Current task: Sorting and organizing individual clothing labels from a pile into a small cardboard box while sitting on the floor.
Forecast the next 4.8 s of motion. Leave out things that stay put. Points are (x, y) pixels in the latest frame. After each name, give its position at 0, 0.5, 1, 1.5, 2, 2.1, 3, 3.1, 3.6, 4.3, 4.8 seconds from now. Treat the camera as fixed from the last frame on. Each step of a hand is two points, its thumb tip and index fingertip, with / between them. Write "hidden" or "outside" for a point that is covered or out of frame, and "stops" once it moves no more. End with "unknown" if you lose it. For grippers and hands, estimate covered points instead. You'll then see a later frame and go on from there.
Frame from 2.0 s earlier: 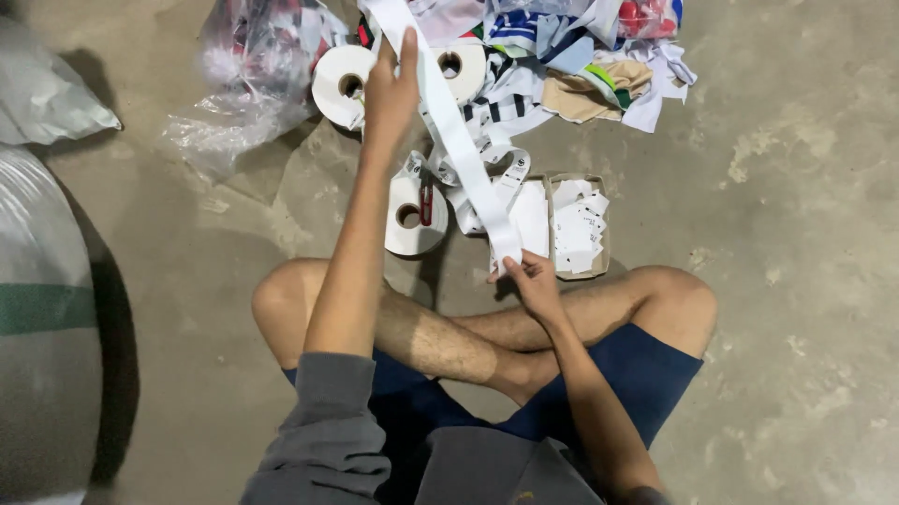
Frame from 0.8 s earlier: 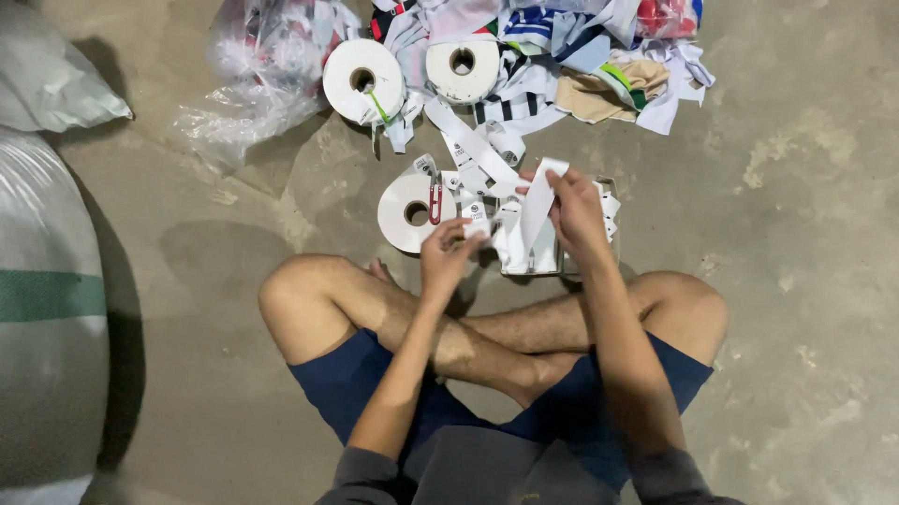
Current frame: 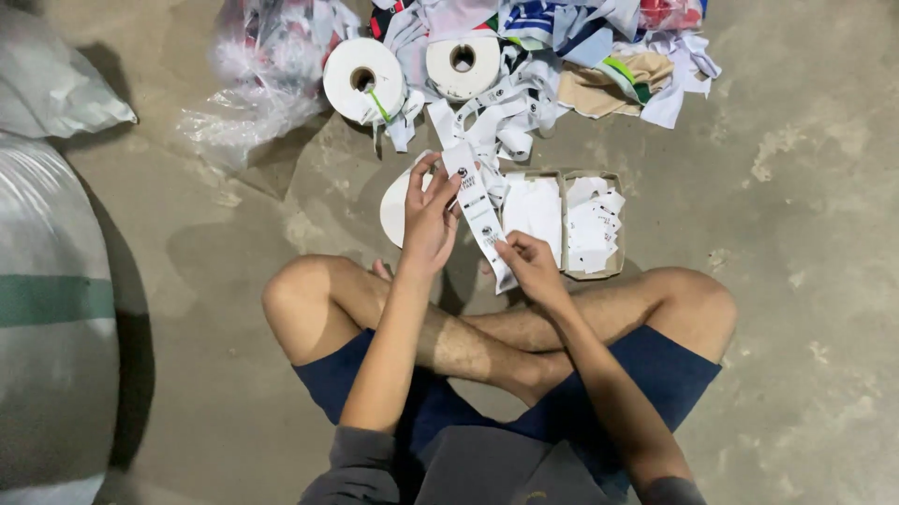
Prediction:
long white printed label strip: (473, 196) (466, 163) (483, 194) (467, 203) (469, 203) (475, 196) (468, 206) stops
left hand: (456, 175)/(440, 156) (430, 12)/outside (498, 292)/(525, 259) (495, 245)/(501, 248) (512, 272)/(518, 261) (502, 256)/(523, 245) (507, 255)/(501, 248) (507, 256)/(501, 251) (509, 256)/(504, 249) (511, 254)/(510, 247) (510, 254)/(512, 247)
right hand: (493, 245)/(497, 259) (514, 278)/(519, 294) (517, 270)/(513, 268) (525, 268)/(523, 249) (522, 268)/(525, 255) (534, 255)/(536, 247) (517, 258)/(518, 251) stops

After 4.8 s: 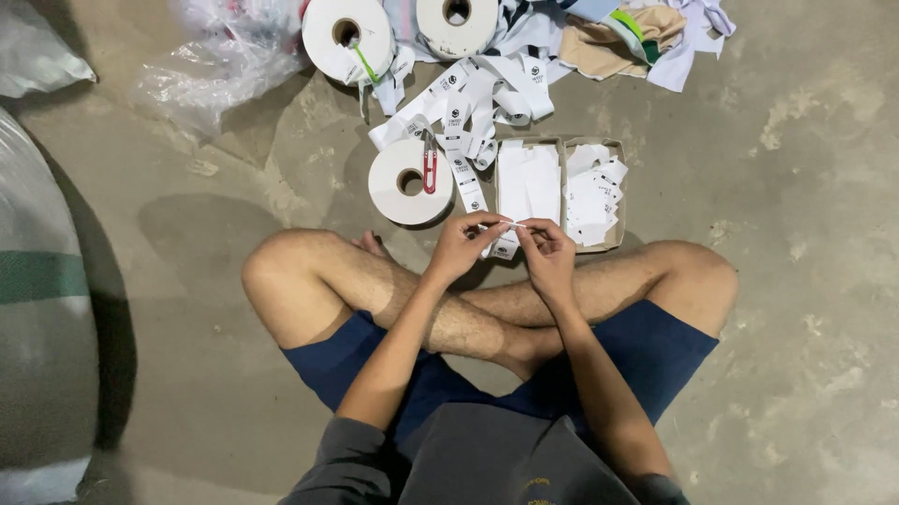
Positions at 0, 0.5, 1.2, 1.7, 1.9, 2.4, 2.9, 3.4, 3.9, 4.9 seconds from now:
long white printed label strip: (466, 175) (465, 173) (461, 120) (462, 163) stops
red thread snips: (430, 166) (430, 166) (432, 156) (564, 214) (553, 227) (550, 231) (533, 220) stops
left hand: (509, 226)/(510, 218) (508, 226)/(510, 219) (481, 232)/(483, 224) (495, 214)/(498, 211) (505, 219)/(507, 214) (513, 221)/(507, 213) (482, 202)/(486, 202) (483, 202)/(486, 200) (485, 204)/(489, 202) (497, 209)/(499, 210)
right hand: (519, 229)/(520, 224) (520, 228)/(522, 226) (429, 168)/(449, 163) (539, 222)/(545, 206) (521, 231)/(527, 220) (520, 227)/(525, 223) (530, 228)/(534, 200) (527, 227)/(532, 205) stops

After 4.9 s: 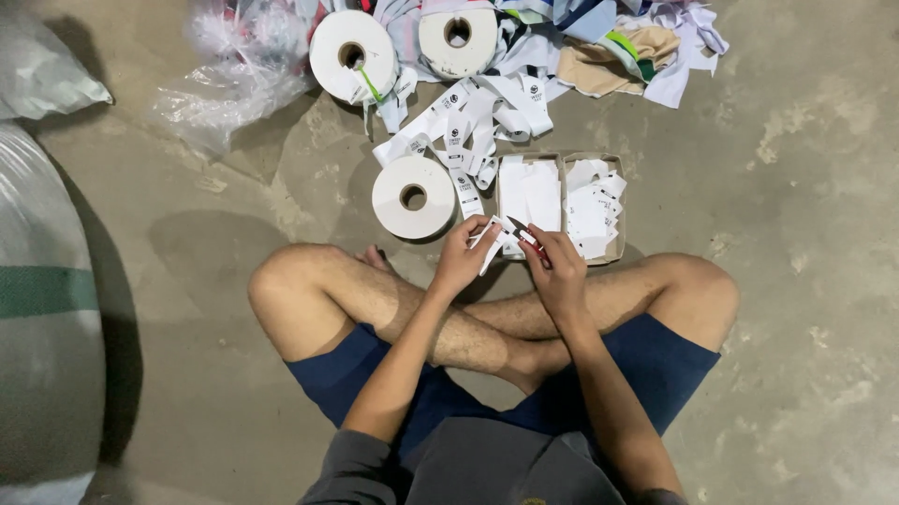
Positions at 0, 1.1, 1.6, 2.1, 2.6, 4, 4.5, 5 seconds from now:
red thread snips: (530, 238) (543, 232) (551, 241) (544, 244) (542, 253) (540, 233) (525, 234) (524, 233)
left hand: (498, 224)/(499, 225) (494, 222)/(495, 223) (509, 240)/(511, 234) (505, 233)/(508, 230) (490, 224)/(508, 237) (493, 222)/(488, 219) (482, 216)/(476, 211) (484, 216)/(479, 212)
right hand: (521, 242)/(531, 226) (537, 235)/(543, 222) (517, 242)/(521, 237) (517, 242)/(519, 239) (516, 245)/(515, 241) (541, 233)/(532, 214) (520, 241)/(526, 226) (519, 240)/(525, 226)

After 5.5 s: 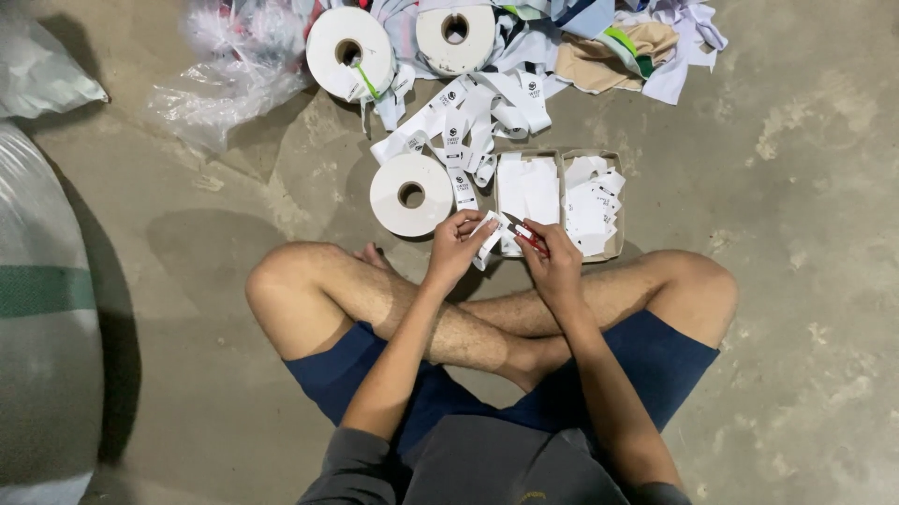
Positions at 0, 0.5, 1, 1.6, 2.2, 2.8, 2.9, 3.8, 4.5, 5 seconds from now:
red thread snips: (525, 233) (528, 233) (544, 243) (618, 205) (604, 216) (559, 246) (567, 240) (547, 244) stops
single cut white clothing label: hidden hidden (514, 233) (604, 186) (589, 204) (595, 198) stops
left hand: (494, 223)/(490, 218) (496, 223)/(492, 218) (502, 230)/(498, 229) (477, 219)/(482, 220) (483, 219)/(486, 220) (511, 239)/(509, 231) (518, 251)/(513, 238) (508, 236)/(506, 231) (511, 245)/(504, 218) (511, 241)/(507, 230)
right hand: (517, 240)/(527, 225) (519, 239)/(529, 231) (521, 233)/(526, 223) (599, 191)/(594, 193) (593, 218)/(592, 203) (523, 242)/(528, 242) (534, 234)/(539, 234) (518, 241)/(521, 239) stops

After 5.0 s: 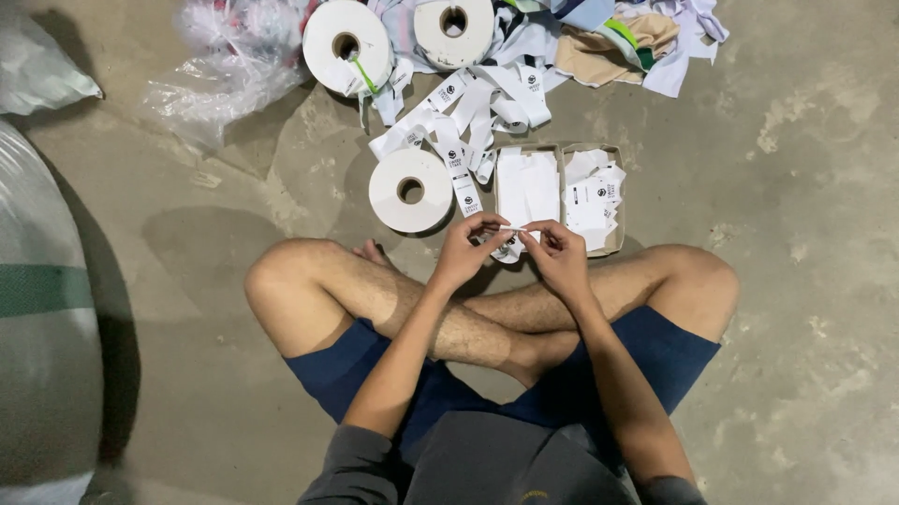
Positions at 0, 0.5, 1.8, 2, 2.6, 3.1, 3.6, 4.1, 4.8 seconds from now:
red thread snips: (551, 244) (549, 242) (530, 225) (527, 225) (527, 227) (525, 226) (550, 233) (547, 237) (551, 226)
left hand: (512, 235)/(508, 224) (510, 233)/(508, 226) (487, 213)/(486, 209) (489, 212)/(488, 208) (493, 217)/(492, 214) (495, 215)/(495, 213) (508, 232)/(513, 230) (516, 240)/(521, 222) (498, 216)/(494, 212)
right hand: (522, 236)/(523, 230) (521, 235)/(522, 232) (527, 233)/(533, 212) (525, 235)/(530, 213) (524, 235)/(530, 214) (525, 232)/(529, 217) (529, 232)/(524, 236) (522, 242)/(525, 241) (539, 225)/(537, 213)

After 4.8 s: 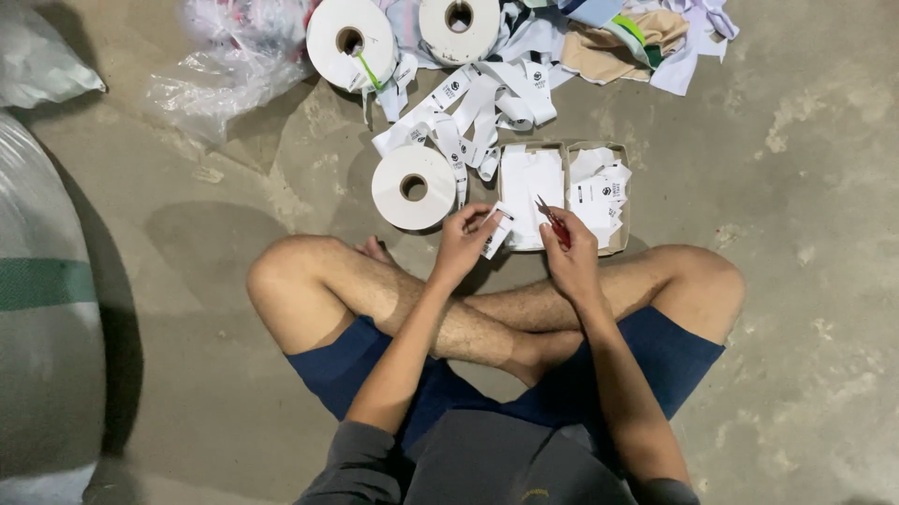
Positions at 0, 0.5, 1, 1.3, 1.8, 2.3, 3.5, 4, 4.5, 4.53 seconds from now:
red thread snips: (555, 224) (534, 225) (532, 221) (569, 220) (561, 233) (558, 229) (573, 250) (567, 249) stops
left hand: (501, 214)/(497, 210) (492, 207)/(490, 202) (502, 216)/(499, 209) (502, 214)/(500, 209) (518, 227)/(507, 206) (514, 225)/(513, 224) (508, 258)/(529, 202) (507, 265)/(527, 214) stops
right hand: (542, 224)/(541, 212) (529, 230)/(533, 207) (527, 228)/(532, 212) (559, 218)/(563, 205) (532, 228)/(535, 225) (534, 226)/(539, 223) (544, 240)/(539, 240) (538, 245)/(534, 245) stops

